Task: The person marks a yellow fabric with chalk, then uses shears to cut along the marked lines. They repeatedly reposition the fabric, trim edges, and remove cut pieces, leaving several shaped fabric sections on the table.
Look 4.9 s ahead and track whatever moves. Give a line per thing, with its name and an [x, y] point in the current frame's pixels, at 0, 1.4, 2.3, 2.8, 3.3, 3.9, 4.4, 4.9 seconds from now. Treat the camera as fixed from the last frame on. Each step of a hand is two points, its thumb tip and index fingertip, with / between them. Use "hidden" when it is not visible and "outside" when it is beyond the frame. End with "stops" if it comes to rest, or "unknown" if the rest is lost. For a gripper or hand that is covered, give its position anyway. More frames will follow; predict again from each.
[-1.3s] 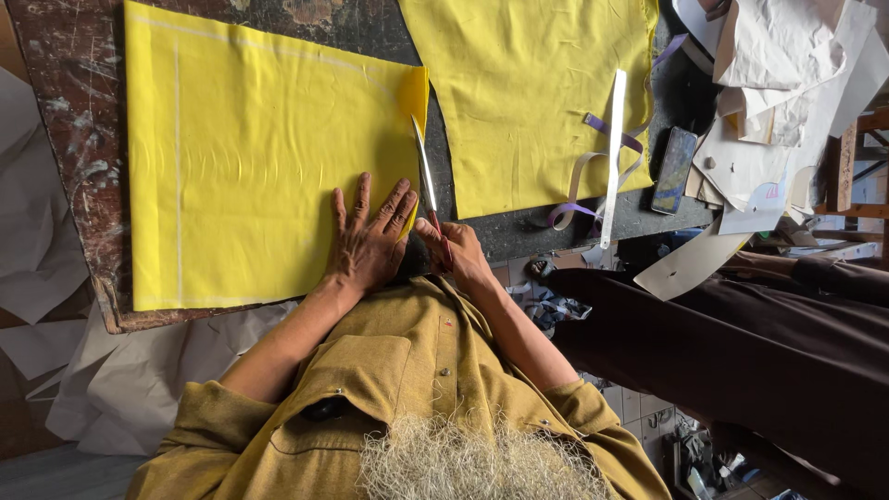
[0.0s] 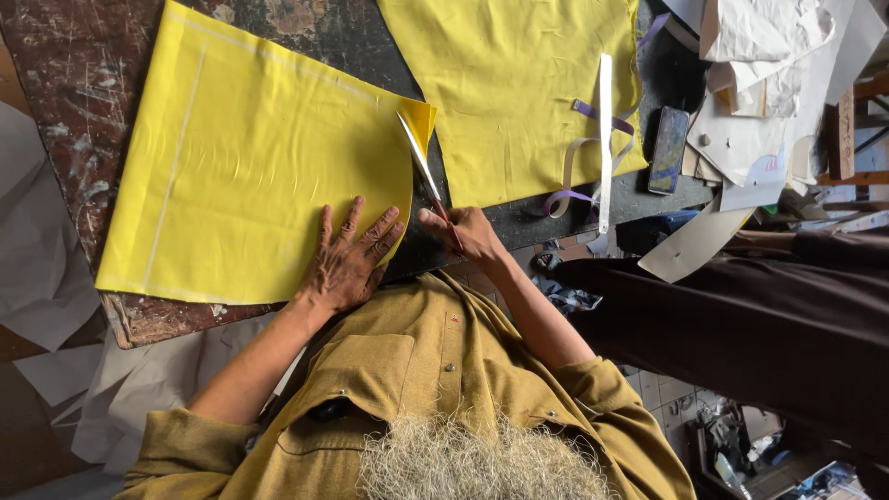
yellow fabric sleeve piece: [264, 167] [326, 128] [245, 170] [246, 175] [247, 173] [253, 168] [239, 173] [251, 157]
red-handled shears: [432, 187] [436, 154] [419, 201] [420, 189] [418, 177] [410, 160] [397, 157] [522, 154]
left hand: [386, 268]/[402, 226] [391, 249]/[402, 210] [366, 244]/[382, 204] [366, 245]/[380, 206] [365, 249]/[384, 210] [367, 249]/[385, 213] [364, 253]/[381, 219] [329, 263]/[355, 231]
right hand: [423, 214]/[447, 241] [440, 213]/[464, 215] [412, 232]/[424, 252] [419, 224]/[448, 238] [413, 207]/[442, 225] [413, 193]/[444, 206] [399, 200]/[428, 202] [524, 206]/[526, 206]

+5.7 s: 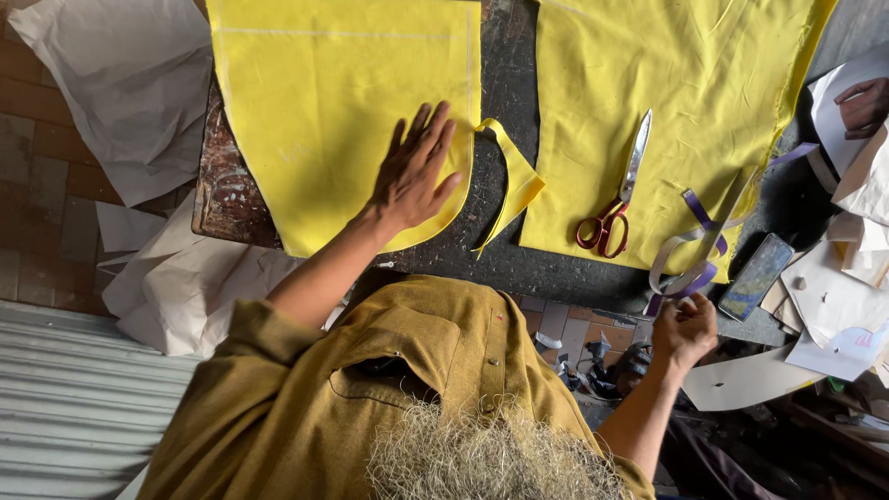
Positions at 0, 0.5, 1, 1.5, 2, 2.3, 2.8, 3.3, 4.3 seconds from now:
yellow fabric sleeve piece: [347, 118] [320, 129] stops
steel ruler: [722, 222] [636, 137] [459, 95] [459, 119] [450, 105] [443, 105] [462, 112] [492, 97] [455, 119]
dark bottle: hidden hidden hidden outside [840, 443] [736, 417] outside outside hidden
left hand: [459, 176]/[449, 121] [411, 116]/[402, 71] [458, 133]/[441, 62] [420, 120]/[422, 55] [422, 116]/[413, 61] [411, 120]/[405, 67] [430, 117]/[429, 53] [464, 114]/[457, 49] [438, 129]/[431, 62]
right hand: [674, 301]/[687, 295] [601, 248]/[598, 238] [496, 210]/[507, 199] [765, 442]/outside [789, 409]/[836, 439] [697, 386]/[734, 406] [769, 462]/outside [780, 456]/outside [816, 301]/[814, 295]

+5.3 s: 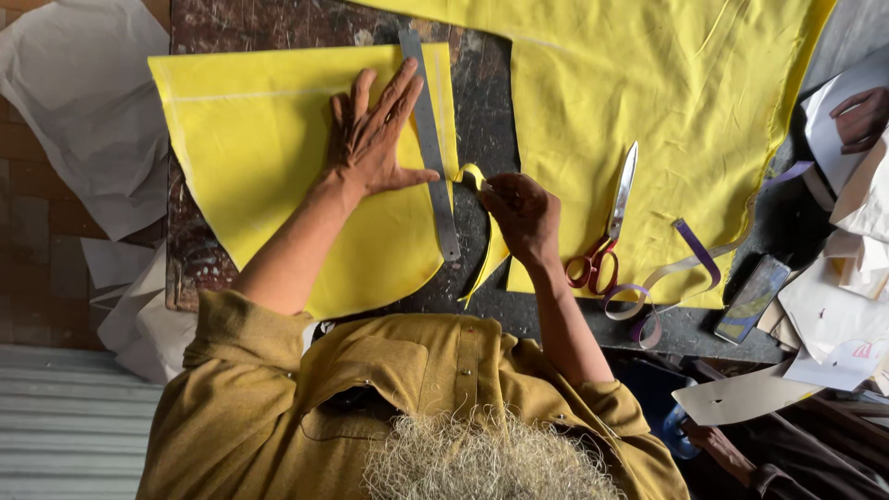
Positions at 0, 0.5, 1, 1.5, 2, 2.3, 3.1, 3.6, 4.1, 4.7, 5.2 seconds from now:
red-handled shears: [614, 228] [614, 228] [614, 228] [614, 228] [625, 236] [626, 242] [467, 230] [470, 231] [461, 199] [457, 163] [450, 143]
steel ruler: [429, 144] [432, 146] [435, 153] [452, 147] [492, 105] stops
small tailor's chalk: [485, 187] [442, 77] [442, 111] [513, 151] [584, 191] stops
left hand: [435, 187]/[414, 81] [439, 187]/[414, 86] [439, 191]/[417, 89] [456, 184]/[433, 80] [422, 179]/[427, 161] [426, 310]/[428, 266] [411, 278]/[420, 266] [410, 279]/[419, 263] [407, 282]/[420, 266] [414, 277]/[424, 260] [415, 276]/[424, 261]
right hand: [484, 194]/[489, 183] [445, 87]/[449, 78] [440, 108]/[444, 108] [594, 231]/[597, 222] [592, 281]/[615, 275] [602, 270]/[599, 272] [448, 260]/[457, 278] [448, 263]/[460, 282] [442, 231]/[460, 262] [437, 188]/[448, 220] [432, 162]/[448, 199]

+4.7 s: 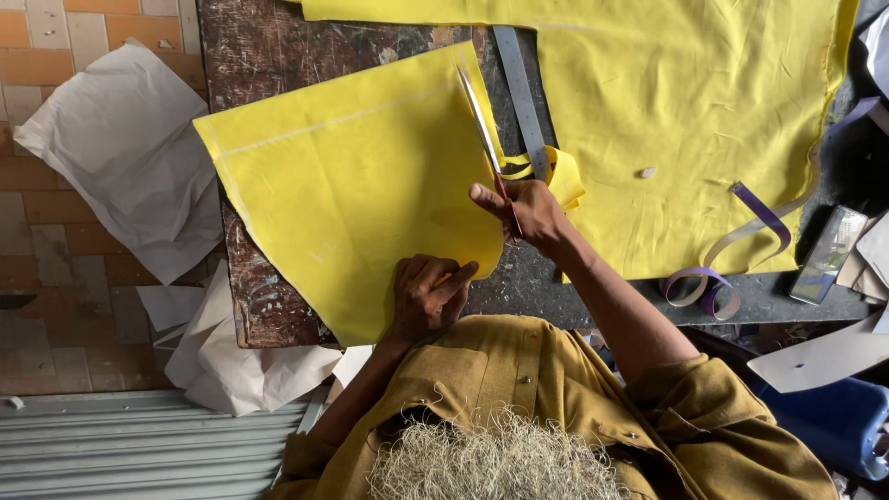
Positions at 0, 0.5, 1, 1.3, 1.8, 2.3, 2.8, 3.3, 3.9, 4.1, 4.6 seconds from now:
yellow fabric sleeve piece: [361, 192] [360, 194] [358, 194] [316, 183] [310, 190] [317, 185] [322, 179] [336, 174] [356, 171] [355, 174] [351, 206]
red-handled shears: [493, 160] [485, 140] [483, 131] [548, 195] [524, 279] [491, 249] [474, 248] [474, 231] [478, 175] [477, 167] [489, 126]
left hand: [465, 281]/[473, 263] [465, 280]/[474, 264] [455, 284]/[460, 273] [314, 305]/[315, 298] [445, 243]/[433, 218] [443, 234]/[422, 216] [429, 231]/[427, 220] [442, 253]/[440, 243] [454, 270]/[449, 255] [455, 273]/[452, 257] [444, 307]/[443, 299]
right hand: [479, 189]/[490, 219] [472, 162]/[488, 198] [475, 169]/[496, 197] [546, 231]/[557, 258] [556, 301]/[554, 323] [524, 258]/[502, 290] [501, 255]/[477, 289] [495, 240]/[471, 268] [504, 193]/[477, 228] [497, 176]/[471, 199] [516, 145]/[496, 165]

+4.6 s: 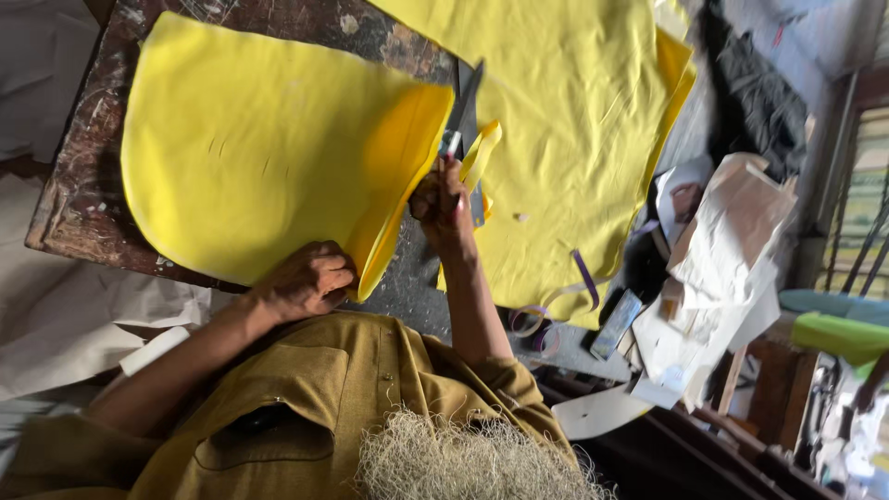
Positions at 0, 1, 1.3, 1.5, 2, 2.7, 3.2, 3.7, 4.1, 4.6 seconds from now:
yellow fabric sleeve piece: [278, 153] [247, 135] [237, 124] [214, 125] [107, 158] [162, 144] [213, 78] [180, 37] [170, 25] [151, 13]
red-handled shears: [451, 139] [500, 194] stops
left hand: [346, 292]/[349, 283] [337, 233]/[337, 226] [307, 204]/[307, 207] [336, 226]/[314, 195] [225, 219]/[209, 213] [185, 188]/[160, 179] [160, 27]/[137, 21] [183, 30]/outside [196, 43]/outside [215, 52]/outside
right hand: [474, 165]/[448, 175] [455, 206]/[437, 192] [417, 182]/[405, 170] [414, 180]/[406, 166] [400, 151]/[412, 134] [376, 201]/[409, 212] [272, 265]/[235, 221] [264, 260]/[220, 212] [266, 259]/[226, 214] [329, 171]/[342, 119]

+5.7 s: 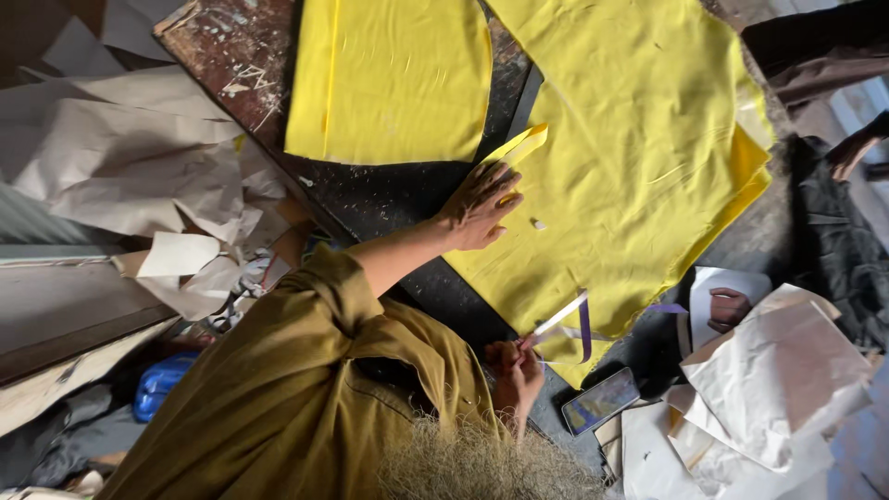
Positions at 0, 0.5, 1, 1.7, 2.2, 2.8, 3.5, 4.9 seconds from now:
yellow fabric sleeve piece: [392, 69] [392, 69] [377, 97] [415, 88] [331, 82] [469, 193] [631, 330] [599, 235]
red-handled shears: [535, 335] [613, 349] [630, 394] [630, 394] [630, 394] [630, 394] [630, 394] hidden
yellow fabric offcut strip: [517, 147] [449, 161] [449, 161] [449, 161] [449, 161] [449, 161] hidden hidden
large yellow fabric sheet: [625, 160] [625, 160] [593, 206] [586, 232] [588, 188] [634, 236] [582, 130] [449, 304]
purple and white measuring tape: [576, 331] [591, 321] [582, 418] [582, 418] [582, 418] [582, 418] [582, 418] hidden
left hand: [502, 232]/[518, 193] [382, 255]/[388, 244] [263, 110]/[264, 93] [286, 67]/[264, 33] [246, 126]/[232, 113] [271, 91]/[246, 48] outside [424, 115]/[423, 106]
right hand: [513, 356]/[511, 345] [579, 359]/[584, 367] [486, 329]/[486, 304] [497, 339]/[498, 330] [486, 369]/[473, 358] [461, 242]/[501, 224] [570, 372]/[576, 366] [639, 292]/[650, 281]

